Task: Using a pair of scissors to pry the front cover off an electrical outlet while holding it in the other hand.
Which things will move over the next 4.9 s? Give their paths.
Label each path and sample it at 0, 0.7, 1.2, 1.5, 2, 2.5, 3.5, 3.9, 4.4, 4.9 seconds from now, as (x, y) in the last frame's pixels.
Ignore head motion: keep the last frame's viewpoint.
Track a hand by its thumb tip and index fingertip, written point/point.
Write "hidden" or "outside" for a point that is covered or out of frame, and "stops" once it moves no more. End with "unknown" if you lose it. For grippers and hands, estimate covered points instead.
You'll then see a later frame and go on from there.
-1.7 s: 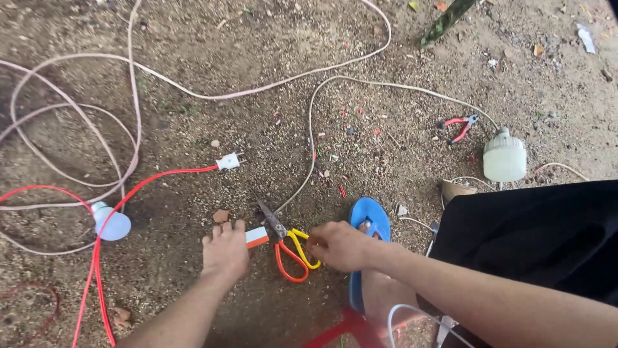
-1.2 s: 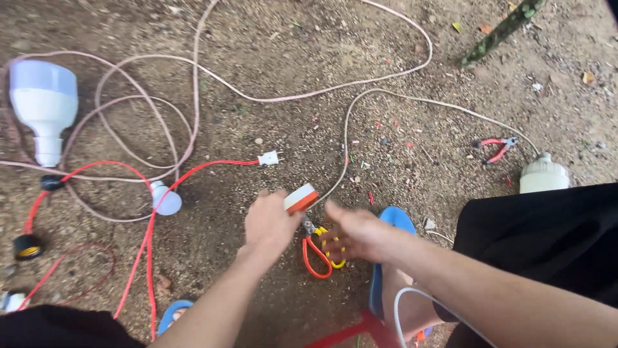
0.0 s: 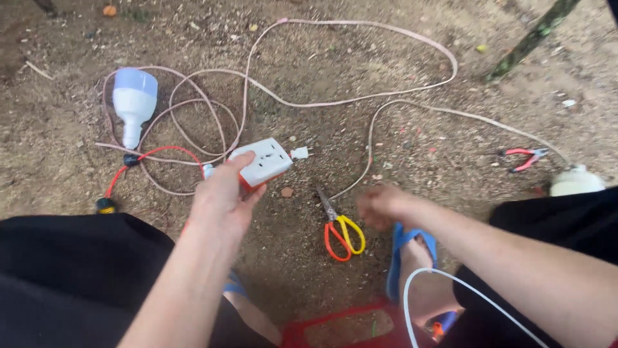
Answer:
white and orange electrical outlet: (262, 161) (276, 166) (265, 150) (270, 171) (271, 184) (272, 182) (279, 188) (274, 199) (268, 178) (273, 174)
scissors with orange and yellow handles: (337, 225) (336, 222) (346, 209) (338, 195) (323, 226) (320, 223) (324, 214) (310, 233) (330, 203) (326, 213)
left hand: (254, 149)/(243, 163) (271, 164)/(257, 170) (265, 151)/(246, 159) (264, 180)/(261, 176) (257, 171)/(260, 174) (256, 174)/(261, 174) (267, 179)/(268, 180) (262, 184)/(264, 193) (254, 172)/(261, 175) (256, 161)/(271, 164)
right hand: (359, 203)/(361, 206) (341, 241)/(355, 234) (333, 210)/(344, 216) (326, 190)/(330, 219) (315, 193)/(321, 249) (311, 194)/(319, 243) (308, 194)/(314, 232) (310, 249)/(327, 236) (314, 185)/(321, 231) (323, 184)/(317, 222)

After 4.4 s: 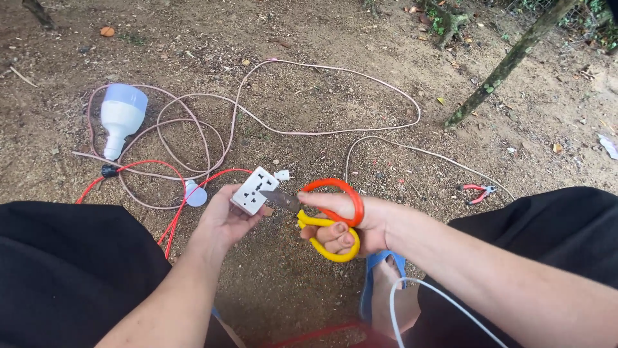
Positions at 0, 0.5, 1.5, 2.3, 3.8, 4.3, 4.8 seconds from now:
white and orange electrical outlet: (255, 190) (259, 188) (258, 190) (260, 206) (261, 191) (265, 196) (264, 187)
scissors with orange and yellow handles: (314, 211) (310, 219) (299, 216) (313, 221) (299, 210) (307, 205) (299, 209)
left hand: (240, 187)/(246, 191) (242, 178)/(256, 182) (242, 170)/(257, 177) (248, 186)/(252, 202) (244, 170)/(262, 180) stops
right hand: (300, 194)/(304, 236) (308, 194)/(301, 228) (299, 193)/(288, 220) (314, 239)/(333, 219) (302, 185)/(285, 214) (308, 180)/(299, 208) (299, 183)/(283, 222)

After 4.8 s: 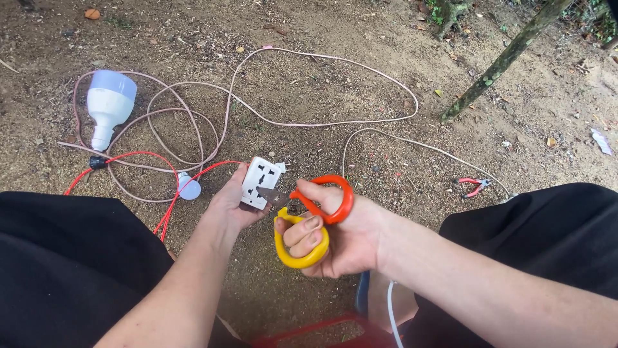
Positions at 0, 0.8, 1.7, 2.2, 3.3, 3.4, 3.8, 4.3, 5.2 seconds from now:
white and orange electrical outlet: (260, 183) (258, 186) (259, 190) (260, 196) (249, 189) (251, 185) (249, 179) (251, 178) (254, 229)
scissors with orange and yellow handles: (298, 210) (297, 211) (302, 208) (305, 211) (324, 219) (320, 218) (308, 213) (304, 210) (297, 252)
left hand: (238, 165)/(256, 176) (239, 167)/(257, 179) (239, 172)/(256, 183) (243, 180)/(258, 191) (230, 180)/(249, 189) (230, 175)/(250, 183) (229, 168)/(248, 174) (230, 168)/(247, 173) (246, 211)/(245, 224)
right hand: (298, 182)/(282, 223) (300, 180)/(281, 223) (310, 182)/(296, 208) (303, 183)/(293, 223) (307, 208)/(317, 247) (306, 202)/(308, 237) (301, 190)/(297, 220) (299, 185)/(291, 212) (310, 253)/(316, 259)

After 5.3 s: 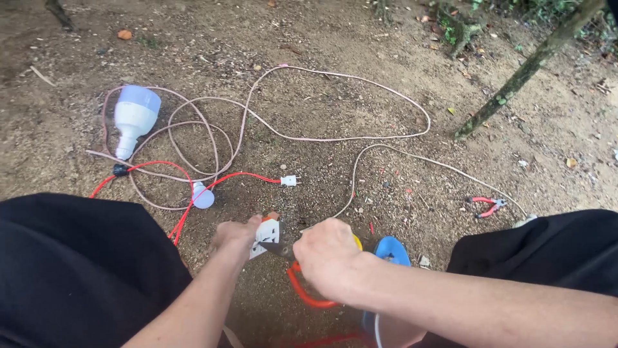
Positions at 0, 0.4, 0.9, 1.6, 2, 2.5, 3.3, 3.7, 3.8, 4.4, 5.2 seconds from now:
white and orange electrical outlet: (264, 238) (256, 214) (249, 212) (246, 231) (265, 192) (251, 182) (220, 192) (232, 186) (234, 186) (239, 188) (242, 191)
scissors with orange and yellow handles: (302, 259) (306, 234) (293, 219) (297, 225) (324, 190) (329, 194) (308, 206) (319, 199) (318, 199) (318, 203) (300, 205)
left hand: (260, 219)/(252, 236) (253, 198)/(246, 209) (251, 195)/(235, 207) (248, 219)/(229, 225) (278, 189)/(253, 184) (257, 170)/(252, 184) (214, 179)/(224, 184) (208, 166)/(236, 175) (213, 165)/(239, 175) (218, 162)/(248, 174) (224, 166)/(244, 181)
right hand: (312, 260)/(317, 264) (308, 237)/(332, 247) (290, 213)/(304, 223) (299, 259)/(291, 231) (337, 203)/(333, 199) (336, 169)/(319, 195) (314, 167)/(291, 202) (327, 167)/(305, 196) (327, 165)/(302, 196) (329, 159)/(304, 195) (340, 171)/(298, 203)

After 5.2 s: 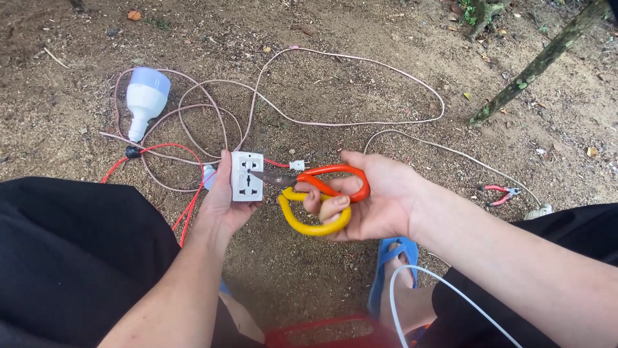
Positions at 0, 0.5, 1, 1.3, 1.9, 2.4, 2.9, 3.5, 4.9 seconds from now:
white and orange electrical outlet: (247, 176) (247, 182) (247, 203) (247, 185) (245, 175) (247, 175) (248, 176) (256, 180) (247, 173)
scissors with orange and yellow handles: (304, 190) (313, 188) (300, 189) (316, 191) (302, 188) (299, 186) (295, 188) (305, 189) (320, 198)
left hand: (228, 150)/(249, 166) (235, 153)/(251, 173) (239, 178)/(240, 199) (230, 161)/(251, 178) (219, 157)/(252, 163) (219, 156)/(249, 164) (220, 156)/(249, 164) (240, 151)/(254, 171) (220, 152)/(254, 159)
right hand: (346, 156)/(302, 189) (322, 142)/(305, 189) (309, 225)/(309, 198) (319, 178)/(323, 200) (339, 163)/(301, 185) (339, 165)/(298, 180) (335, 171)/(296, 184) (350, 166)/(310, 187) (354, 169)/(322, 198)

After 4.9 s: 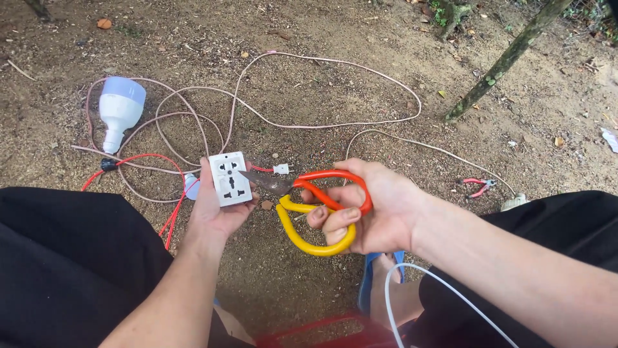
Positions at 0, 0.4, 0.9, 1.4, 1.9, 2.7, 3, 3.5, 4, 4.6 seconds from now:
white and orange electrical outlet: (230, 179) (232, 179) (235, 182) (235, 183) (234, 183) (241, 188) (240, 188) (239, 189) (239, 189) (246, 193)
scissors with orange and yellow handles: (303, 198) (291, 199) (282, 197) (282, 194) (278, 195) (284, 196) (284, 196) (282, 198) (281, 198) (280, 204)
left hand: (201, 159)/(236, 164) (202, 159)/(237, 166) (211, 160)/(237, 169) (210, 161)/(240, 169) (209, 163)/(239, 168) (220, 167)/(242, 178) (218, 170)/(238, 178) (216, 170)/(239, 179) (215, 169)/(239, 180) (227, 165)/(245, 179)
right hand: (335, 168)/(305, 198) (327, 176)/(294, 197) (298, 188)/(270, 200) (296, 177)/(288, 186) (294, 169)/(279, 187) (303, 171)/(282, 192) (301, 172)/(283, 193) (298, 169)/(279, 193) (298, 170)/(280, 193) (297, 169)/(275, 197)

